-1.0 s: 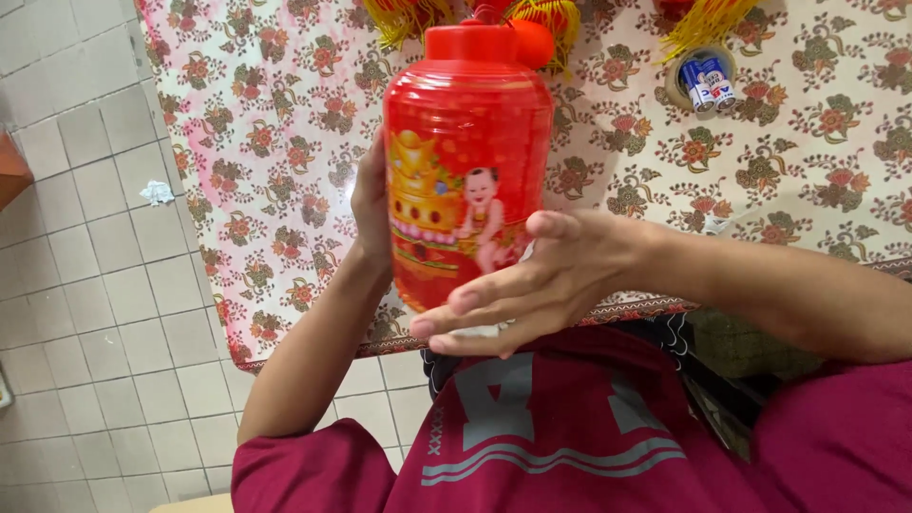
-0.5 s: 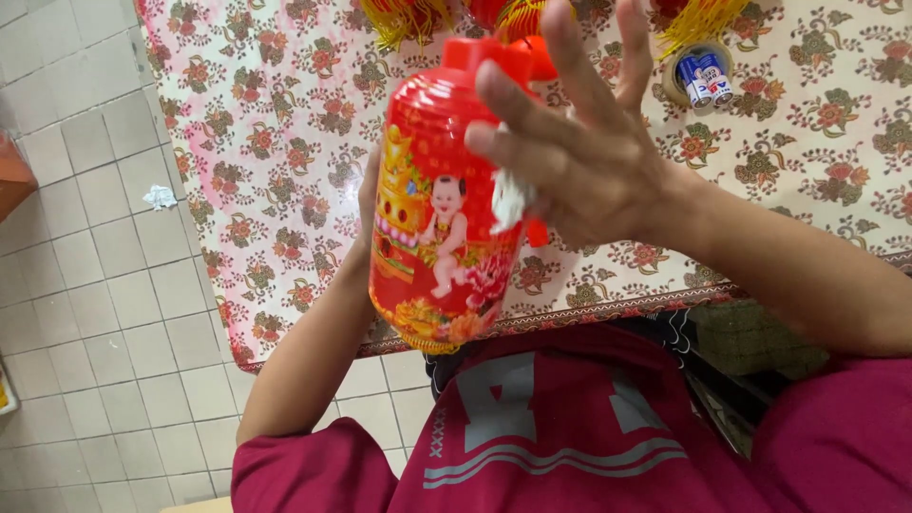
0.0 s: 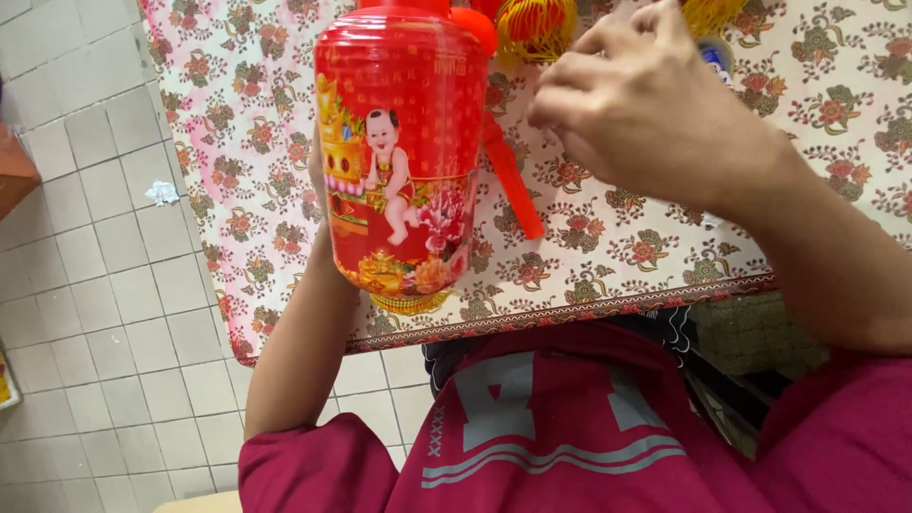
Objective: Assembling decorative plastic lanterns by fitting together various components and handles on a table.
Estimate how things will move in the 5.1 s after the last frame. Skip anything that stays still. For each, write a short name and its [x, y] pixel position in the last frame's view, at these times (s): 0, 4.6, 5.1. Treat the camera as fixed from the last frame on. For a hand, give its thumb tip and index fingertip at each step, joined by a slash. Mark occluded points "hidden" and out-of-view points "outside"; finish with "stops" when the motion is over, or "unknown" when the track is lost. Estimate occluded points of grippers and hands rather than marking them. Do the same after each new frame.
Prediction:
red lantern with baby picture and yellow tassel: [402, 150] outside outside
left hand: [335, 163]/[381, 136] outside outside

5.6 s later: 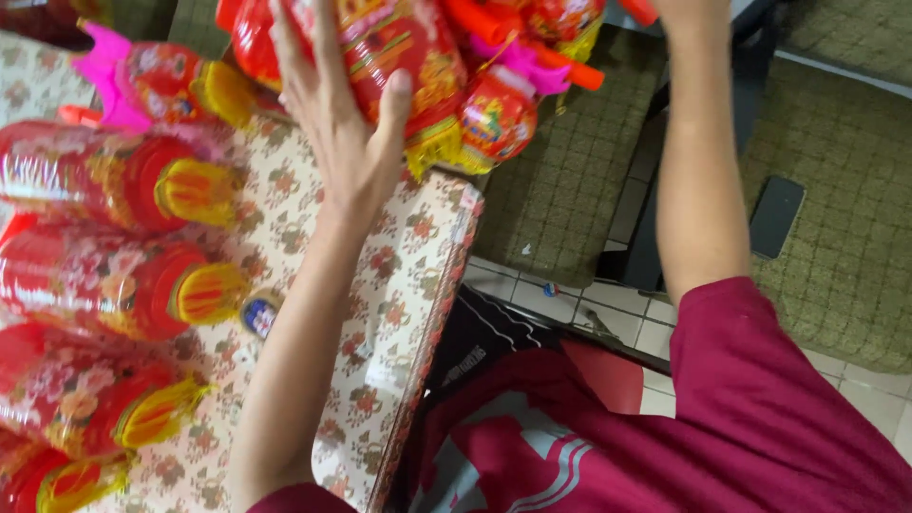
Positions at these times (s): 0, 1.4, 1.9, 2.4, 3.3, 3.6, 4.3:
red lantern with baby picture and yellow tassel: [36, 477] [36, 477] [36, 477] [36, 477] [79, 423] [58, 511] outside
left hand: [398, 76]/outside [417, 88]/[309, 19] [401, 94]/[297, 25] [248, 237]/[253, 294] [113, 420]/[38, 426] [117, 493]/outside outside

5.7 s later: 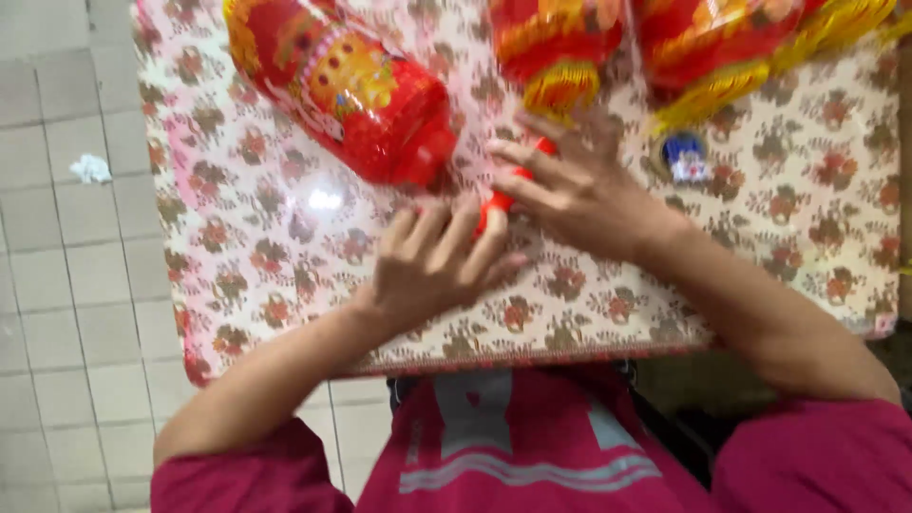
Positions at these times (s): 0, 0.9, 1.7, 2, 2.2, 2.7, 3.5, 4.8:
orange handle tube: [510, 188] [479, 230] [483, 233] [479, 232] [479, 237] [474, 242] [472, 230] [474, 242]
left hand: [524, 238]/[491, 202] [500, 247]/[489, 211] [497, 244]/[484, 220] [504, 249]/[494, 221] [493, 242]/[483, 225] [509, 263]/[492, 230] [501, 249]/[488, 218] [484, 278]/[487, 227]
right hand: [522, 211]/[484, 171] [519, 250]/[517, 211] [508, 255]/[517, 220] [517, 244]/[511, 229] [507, 253]/[508, 225] [517, 260]/[508, 225] [508, 252]/[507, 218] [552, 235]/[545, 206]

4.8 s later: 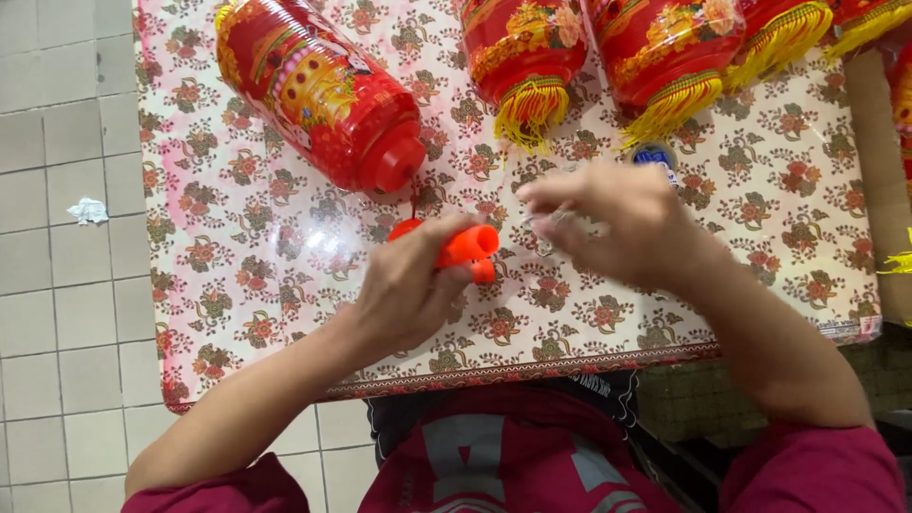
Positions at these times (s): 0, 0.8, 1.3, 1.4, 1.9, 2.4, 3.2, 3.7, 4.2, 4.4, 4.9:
orange handle tube: [459, 248] [461, 243] [460, 247] [459, 245] [464, 245] [470, 255] [453, 253] [468, 272] [454, 266] [469, 266] [383, 236]
blue and white battery: [646, 158] [655, 162] [610, 181] [610, 183] [581, 174] [521, 241] hidden hidden hidden hidden hidden
blue and white battery: [661, 160] [661, 160] [661, 160] [661, 160] [661, 160] [661, 160] [649, 162] [642, 164] [511, 243] [510, 258] hidden
left hand: [469, 278]/[471, 232] [471, 258]/[470, 237] [472, 266]/[468, 232] [471, 262]/[467, 231] [478, 264]/[486, 212] [492, 276]/[497, 230] [455, 264]/[464, 233] [469, 279]/[477, 255] [487, 285]/[477, 236] [487, 280]/[494, 240] [391, 243]/[404, 205]
right hand: [532, 235]/[524, 207] [635, 190]/[681, 161] [601, 215]/[616, 163] [598, 215]/[616, 175] [582, 201]/[579, 175] [504, 281]/[513, 241] [572, 203]/[591, 168] [644, 162]/[659, 153] [529, 266]/[532, 241] [508, 272]/[513, 240] [498, 249]/[462, 260]

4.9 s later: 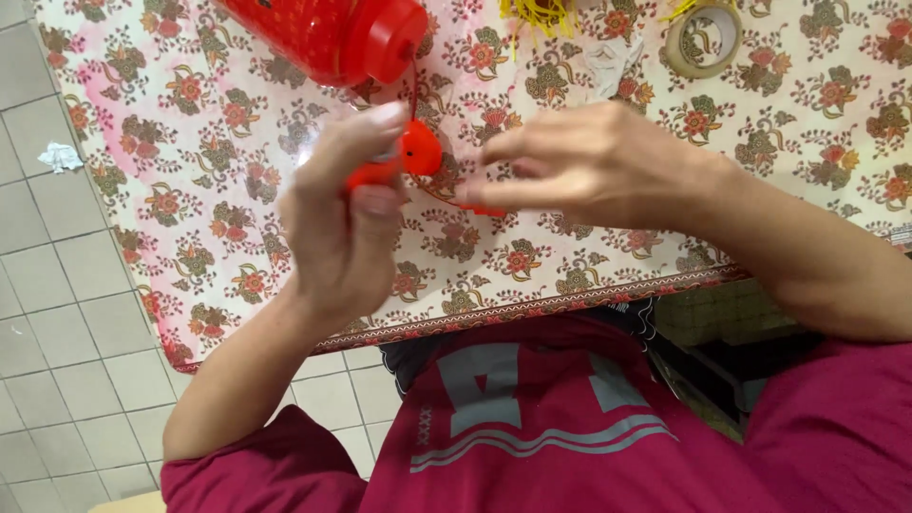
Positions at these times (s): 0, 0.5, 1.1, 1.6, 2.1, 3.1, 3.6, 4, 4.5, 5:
orange handle tube: [368, 174] [433, 183] [447, 187] [449, 163] [439, 190] [451, 187] [455, 174] [449, 180] [447, 158] [438, 155]
orange cone-shaped handle cap: [484, 208] [504, 190] [601, 64] [514, 122] [487, 171] [487, 173] [511, 156] [517, 157] [537, 136] [546, 133]
blue and white battery: hidden hidden [471, 174] [465, 147] hidden hidden hidden hidden hidden hidden
left hand: [379, 182]/[390, 128] [461, 185]/[471, 140] [477, 196]/[486, 141] [442, 164]/[474, 150] [467, 194]/[475, 148] [473, 198]/[468, 161] [458, 189]/[457, 141] [480, 201]/[447, 165] [411, 152]/[411, 165] [430, 182]/[397, 136]
right hand: [515, 172]/[473, 190] [514, 189]/[486, 175] [575, 113]/[565, 72] [513, 123]/[520, 97] [493, 174]/[493, 158] [493, 178]/[488, 167] [504, 166]/[509, 148] [514, 167]/[512, 142] [544, 146]/[545, 137] [555, 140]/[558, 136]

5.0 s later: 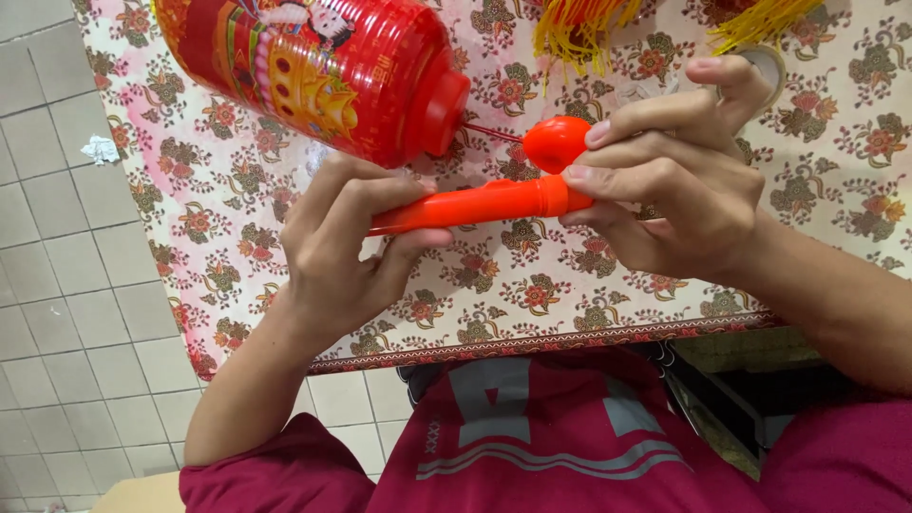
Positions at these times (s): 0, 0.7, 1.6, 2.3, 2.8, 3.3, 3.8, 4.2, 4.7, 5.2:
orange handle tube: [456, 208] [471, 199] [483, 197] [501, 220] [512, 235] [524, 232] [508, 230] [511, 234] [510, 237] [502, 237]
orange cone-shaped handle cap: [566, 194] [575, 198] [591, 176] [581, 196] [575, 224] [571, 214] [556, 218] [548, 223] [551, 224] [542, 229]
left hand: [446, 237]/[416, 188] [425, 225]/[427, 154] [465, 220]/[426, 207] [471, 208]/[456, 243] [527, 233]/[512, 198] [514, 252]/[530, 204] [523, 248]/[521, 198] [514, 248]/[519, 202] [521, 244]/[518, 207] [501, 245]/[501, 225]
right hand: [576, 198]/[578, 194] [597, 204]/[582, 199] [586, 193]/[596, 153] [577, 198]/[591, 174] [576, 226]/[584, 201] [685, 204]/[566, 158] [561, 244]/[534, 201] [530, 229]/[525, 195] [533, 250]/[536, 188] [546, 223]/[549, 211]

